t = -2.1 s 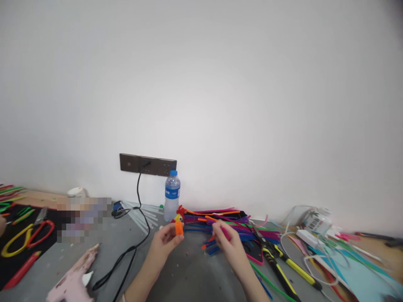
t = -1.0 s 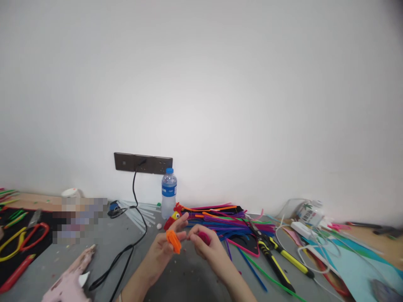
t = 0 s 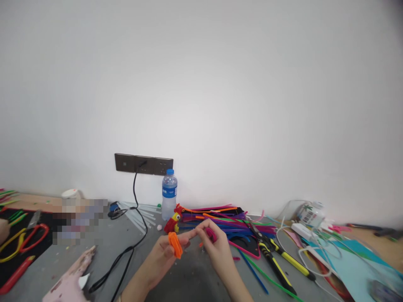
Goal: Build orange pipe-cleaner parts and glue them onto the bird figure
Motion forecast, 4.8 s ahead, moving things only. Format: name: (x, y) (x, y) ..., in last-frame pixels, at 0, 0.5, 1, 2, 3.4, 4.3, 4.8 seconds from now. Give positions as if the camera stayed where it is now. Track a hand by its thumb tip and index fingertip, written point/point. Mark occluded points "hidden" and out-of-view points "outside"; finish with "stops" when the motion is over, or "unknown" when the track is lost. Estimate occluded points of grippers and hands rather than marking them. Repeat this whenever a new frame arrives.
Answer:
folded orange pipe-cleaner bundle: (175, 245) (167, 225) (166, 238) (178, 253) (188, 232) stops
magenta pipe cleaner with coiled end: (211, 234) (197, 252) (197, 259) (197, 248) (204, 236) stops
left hand: (174, 246)/(190, 239) (168, 224)/(174, 224) (164, 241)/(169, 248) (178, 242)/(180, 267) (167, 221)/(166, 238) (167, 221)/(168, 231) (169, 222)/(172, 232)
right hand: (198, 226)/(199, 234) (188, 248)/(197, 262) (187, 264)/(193, 269) (180, 248)/(176, 245) (191, 231)/(195, 231) stops

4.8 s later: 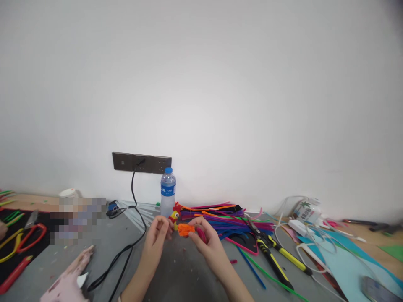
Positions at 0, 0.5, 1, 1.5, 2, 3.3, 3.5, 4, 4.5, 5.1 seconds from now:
folded orange pipe-cleaner bundle: (186, 229) (185, 232) (182, 233) (182, 234) (182, 235) (186, 234) (185, 235) (181, 238) (187, 237) (184, 241)
magenta pipe cleaner with coiled end: (201, 234) (201, 237) (198, 237) (197, 237) (197, 239) (200, 237) (199, 238) (195, 243) (198, 236) (198, 239)
left hand: (167, 221)/(171, 230) (181, 239)/(182, 228) (179, 238)/(179, 232) (179, 239)/(179, 234) (180, 240)/(180, 236) (183, 242)/(185, 232) (183, 240)/(184, 235) (180, 242)/(179, 241) (183, 248)/(186, 234) (181, 245)/(185, 241)
right hand: (189, 231)/(190, 229) (188, 232)/(188, 229) (186, 237)/(186, 233) (184, 235)/(185, 232) (185, 237)/(186, 237) (187, 235)/(189, 233) (186, 237)/(188, 235) (183, 241)/(184, 239) (187, 234)/(189, 234) (184, 239)/(189, 239)

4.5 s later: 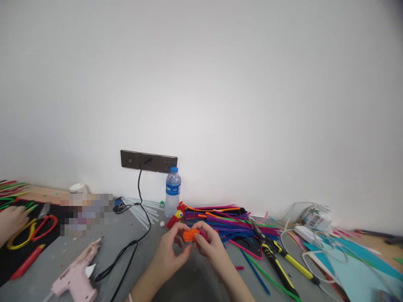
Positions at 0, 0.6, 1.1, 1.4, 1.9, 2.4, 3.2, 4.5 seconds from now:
magenta pipe cleaner with coiled end: (203, 236) (203, 238) (202, 239) (201, 241) (203, 239) (203, 238) (203, 235) (191, 252)
left hand: (186, 247)/(191, 232) (185, 243)/(189, 240) (182, 243)/(188, 243) (182, 242)/(188, 244) (183, 241)/(188, 244) (185, 238)/(187, 236) (185, 238)/(189, 232) (192, 255)/(191, 251)
right hand: (192, 232)/(193, 233) (189, 237)/(193, 238) (188, 242)/(194, 239) (188, 243)/(194, 240) (188, 239)/(193, 238) (191, 236)/(193, 235) (202, 226)/(202, 233) (195, 250)/(190, 250)

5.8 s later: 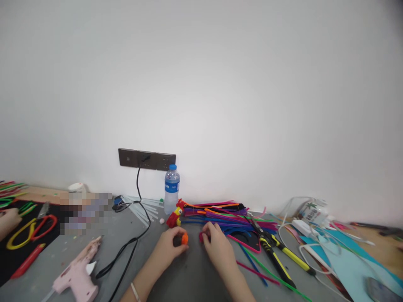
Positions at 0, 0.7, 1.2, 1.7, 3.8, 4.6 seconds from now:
pink hot glue gun: (77, 272) (77, 272) (88, 262) (200, 222) (85, 232) (97, 257)
right hand: (208, 232)/(204, 233) (84, 279)/(96, 258) (97, 279)/(101, 269) (176, 242)/(177, 236) (92, 262)/(105, 215) (183, 209)/(175, 200)

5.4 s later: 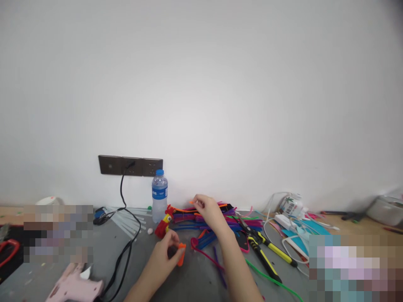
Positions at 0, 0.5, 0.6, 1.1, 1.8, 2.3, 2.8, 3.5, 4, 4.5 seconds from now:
long orange pipe cleaner: (196, 203) (242, 204) (210, 213) (171, 233) (186, 258) (185, 259) (186, 278) (187, 241) (184, 232) (185, 230)
left hand: (184, 248)/(179, 248) (169, 235)/(179, 230) (165, 236)/(179, 226) (160, 230)/(158, 223) (182, 241)/(190, 260) (182, 244)/(184, 263) (177, 238)/(180, 244) (167, 228)/(168, 230) (169, 230)/(171, 228) (171, 231)/(171, 230)
right hand: (194, 203)/(193, 208) (270, 203)/(269, 207) (245, 206)/(240, 212) (220, 210)/(214, 217) (185, 228)/(178, 240) (181, 233)/(179, 245) (172, 250)/(178, 270) (170, 251)/(171, 234) (204, 222)/(201, 233) (209, 220)/(204, 225)

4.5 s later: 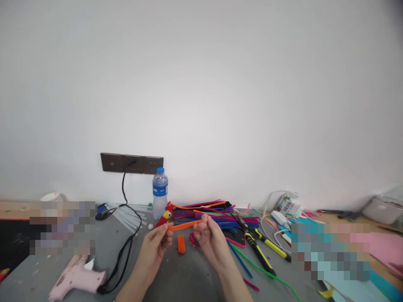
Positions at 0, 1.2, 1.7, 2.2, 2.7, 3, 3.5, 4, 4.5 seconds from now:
long orange pipe cleaner: (185, 225) (173, 242) (168, 238) (167, 232) (166, 226) (167, 225) (167, 226) (173, 231) (172, 230)
yellow and black pliers: (252, 236) (255, 239) (290, 220) (192, 239) (184, 248) (182, 250) (187, 246) stops
left hand: (171, 226)/(172, 225) (177, 232)/(179, 247) (176, 229)/(179, 233) unknown
right hand: (208, 216)/(203, 221) (252, 244)/(257, 232) (277, 220)/(276, 215) (197, 235)/(183, 251) (187, 239)/(177, 266) (185, 238)/(174, 269) (191, 236)/(178, 267) (190, 235)/(178, 264) (185, 239)/(183, 257)

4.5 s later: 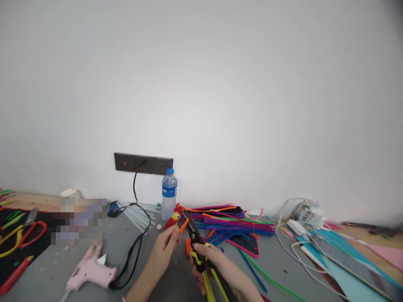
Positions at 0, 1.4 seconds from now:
long orange pipe cleaner: (181, 232) (182, 244)
yellow and black pliers: (198, 250) (278, 253)
left hand: (181, 229)/(178, 244) (184, 231)/(183, 236)
right hand: (194, 242)/(191, 261) (239, 220)/(235, 219)

